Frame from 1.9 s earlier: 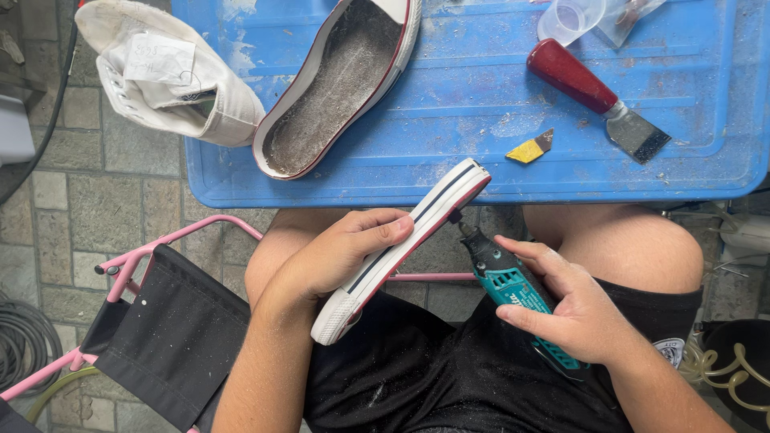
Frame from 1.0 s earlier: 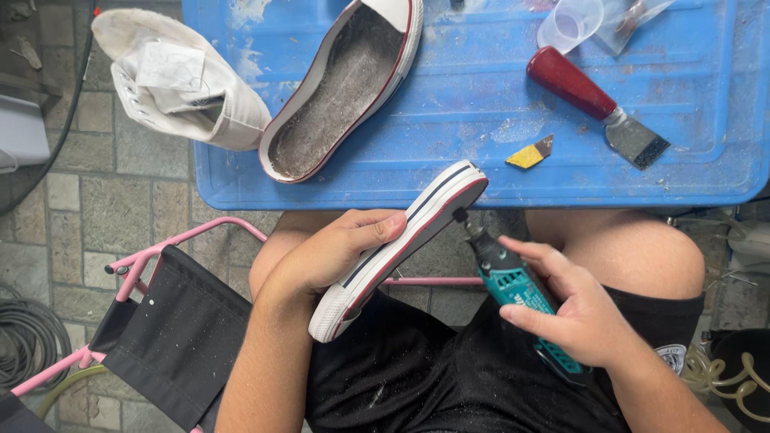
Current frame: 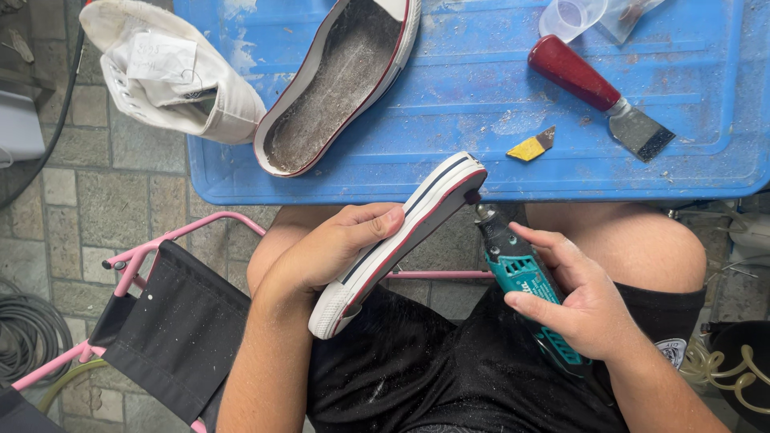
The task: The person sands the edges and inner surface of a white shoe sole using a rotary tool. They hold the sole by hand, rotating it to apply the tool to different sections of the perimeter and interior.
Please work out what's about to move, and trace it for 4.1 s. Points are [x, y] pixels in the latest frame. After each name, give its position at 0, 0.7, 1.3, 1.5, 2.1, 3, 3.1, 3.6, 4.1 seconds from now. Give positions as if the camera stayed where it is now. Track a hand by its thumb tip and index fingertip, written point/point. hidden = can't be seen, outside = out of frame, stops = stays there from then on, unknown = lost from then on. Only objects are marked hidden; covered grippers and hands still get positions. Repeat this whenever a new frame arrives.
white shoe sole with stripes: [398, 243] [395, 244] [395, 241] [394, 242] [393, 241] [382, 247] stops
teal and black rotary tool: [527, 284] [509, 296] [507, 294] [503, 297] [514, 301] [503, 298] [503, 296] [499, 300] [495, 310]
left hand: [399, 217]/[420, 220] [394, 215]/[419, 221] [393, 214]/[416, 222] [390, 214]/[412, 219] [393, 207]/[411, 228] [402, 202]/[432, 219] stops
right hand: [510, 302]/[511, 231] [495, 316]/[490, 243] [489, 313]/[488, 241] [489, 317]/[486, 246] [503, 328]/[497, 251] [488, 318]/[482, 246] [488, 317]/[482, 245] [484, 319]/[479, 247] [485, 329]/[474, 253]

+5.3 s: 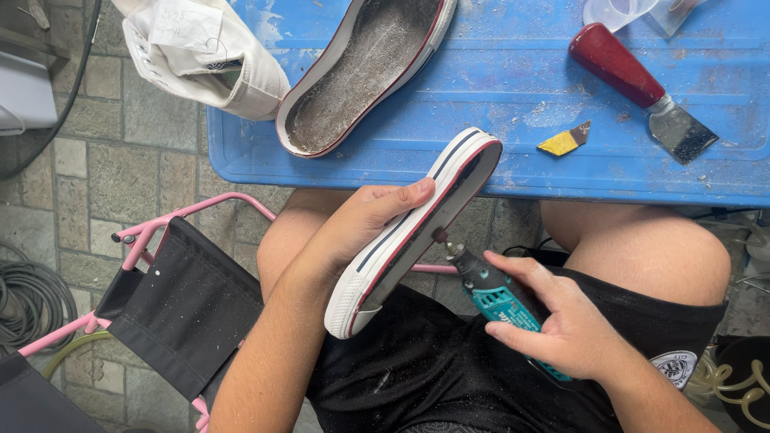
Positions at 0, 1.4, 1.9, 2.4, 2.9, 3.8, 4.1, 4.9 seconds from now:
white shoe sole with stripes: [413, 232] [414, 233] [425, 217] [431, 218] [430, 217] [424, 224] [424, 219] [451, 200]
teal and black rotary tool: [505, 310] [535, 305] [524, 299] [512, 307] [513, 302] [534, 309] [564, 313] [525, 308]
left hand: [426, 184]/[445, 214] [416, 212]/[448, 216] [432, 193]/[455, 219] [433, 192]/[445, 223] [429, 189]/[446, 220] [418, 192]/[452, 211] [394, 232]/[458, 216] [428, 264]/[437, 205]
right hand: [494, 332]/[488, 256] [526, 334]/[523, 253] [511, 323]/[507, 247] [499, 329]/[492, 254] [497, 324]/[494, 249] [524, 340]/[518, 258] [558, 342]/[550, 257] [515, 333]/[509, 255]

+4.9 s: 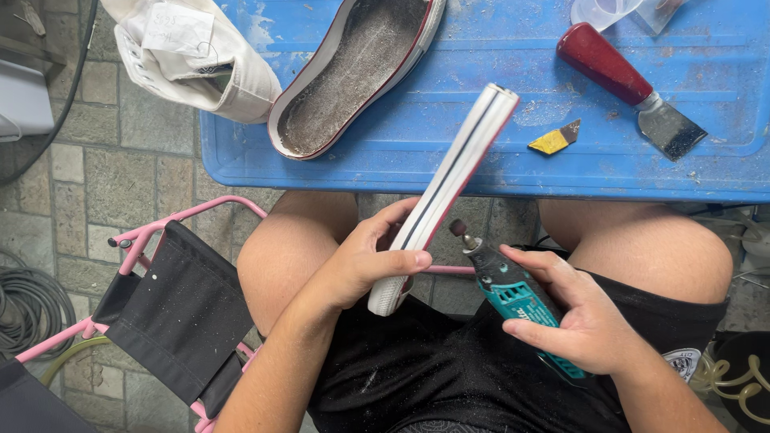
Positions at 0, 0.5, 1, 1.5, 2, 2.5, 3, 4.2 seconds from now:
white shoe sole with stripes: [444, 197] [444, 195] [445, 196] [447, 197] [455, 204] [460, 204] [463, 205] [484, 242]
teal and black rotary tool: [520, 304] [502, 298] [502, 300] [492, 308] [488, 311] [482, 316] stops
left hand: [421, 260]/[431, 203] [415, 242]/[431, 202] [413, 240]/[431, 202] [417, 242]/[431, 202] [423, 252]/[427, 205] [424, 255]/[426, 203] [425, 256]/[426, 205] [443, 285]/[445, 220]
right hand: [509, 330]/[504, 252] [490, 322]/[484, 247] [487, 320]/[483, 245] [482, 331]/[469, 255] [477, 334]/[464, 258] [471, 339]/[457, 266] [469, 339]/[456, 266] [472, 347]/[460, 276]

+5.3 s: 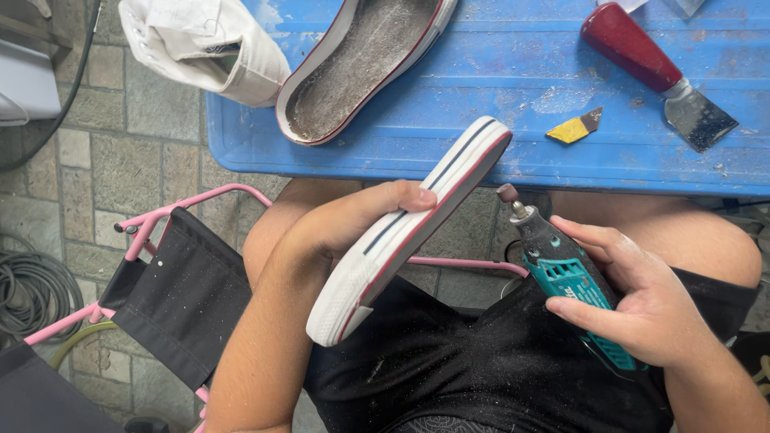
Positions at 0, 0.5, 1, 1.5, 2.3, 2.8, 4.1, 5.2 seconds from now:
white shoe sole with stripes: [407, 229] [396, 222] [396, 222] [395, 223] [396, 223] [379, 231] [413, 219] [423, 193]
teal and black rotary tool: [570, 281] [563, 264] [561, 264] [534, 281] [534, 282] [575, 271] [525, 300] [626, 235]
left hand: [428, 197]/[421, 212] [411, 177]/[404, 224] [410, 179]/[406, 221] [411, 173]/[404, 219] [406, 180]/[419, 222] [391, 182]/[396, 223] [421, 188]/[448, 173] [474, 266]/[462, 135]
right hand: [555, 311]/[556, 224] [545, 285]/[547, 203] [540, 285]/[542, 203] [518, 304]/[513, 224] [519, 309]/[511, 229] [558, 302]/[564, 214] [517, 331]/[503, 251] [609, 273]/[609, 164]

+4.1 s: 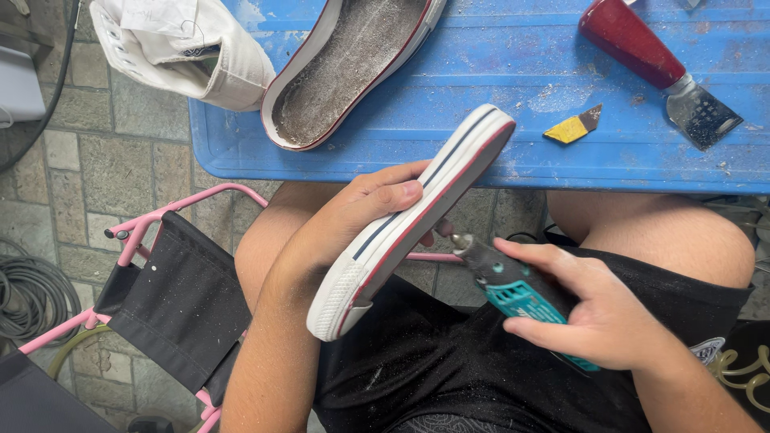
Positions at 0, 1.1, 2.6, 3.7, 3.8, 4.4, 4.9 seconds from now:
white shoe sole with stripes: [410, 220] [421, 195] [394, 221] [391, 221] [392, 221] [393, 223] [390, 214]
teal and black rotary tool: [523, 300] [625, 235] [560, 277] [555, 281] [559, 277] [558, 276] [559, 288]
left hand: [418, 189]/[445, 172] [474, 271]/[460, 135] [431, 238]/[449, 199] [427, 228]/[444, 199] [425, 222]/[445, 194] [424, 219]/[445, 183] [428, 238]/[439, 191]
right hand: [515, 331]/[500, 250] [608, 273]/[609, 163] [542, 290]/[538, 217] [535, 293]/[532, 218] [540, 289]/[538, 219] [539, 289]/[539, 215] [543, 309]/[533, 232]

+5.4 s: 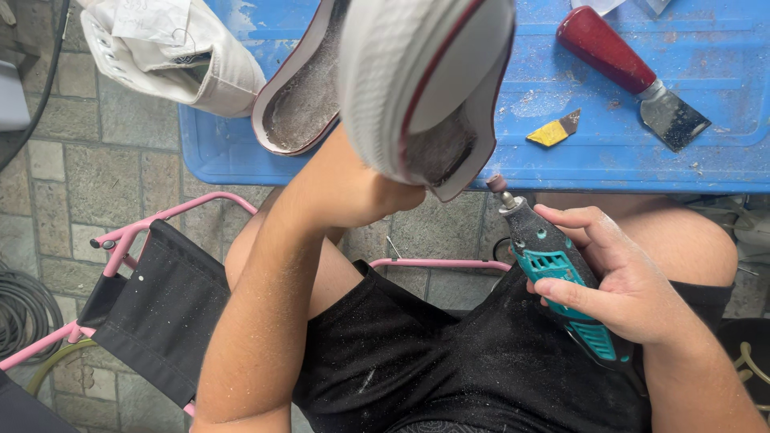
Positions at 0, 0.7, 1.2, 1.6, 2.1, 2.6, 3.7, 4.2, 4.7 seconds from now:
white shoe sole with stripes: [431, 96] [500, 100] [518, 112] [521, 112] [479, 103] [467, 102] [457, 199] [458, 200] [462, 204]
teal and black rotary tool: [559, 274] [547, 273] [546, 278] [539, 277] [542, 277] [542, 278] [574, 271] [567, 268] [566, 266]
left hand: [413, 194]/[430, 130] [431, 209]/[479, 143] [430, 218]/[481, 81] [437, 218]/[493, 82] [446, 203]/[465, 135] [442, 207]/[468, 153] [444, 229]/[462, 149] [454, 237]/[468, 152] [458, 240]/[469, 157]
right hand: [545, 289]/[540, 217] [528, 285]/[524, 214] [529, 289]/[523, 218] [523, 286]/[517, 215] [524, 287]/[519, 219] [527, 290]/[519, 222] [556, 278]/[551, 210] [551, 273]/[547, 209] [550, 271]/[549, 208]

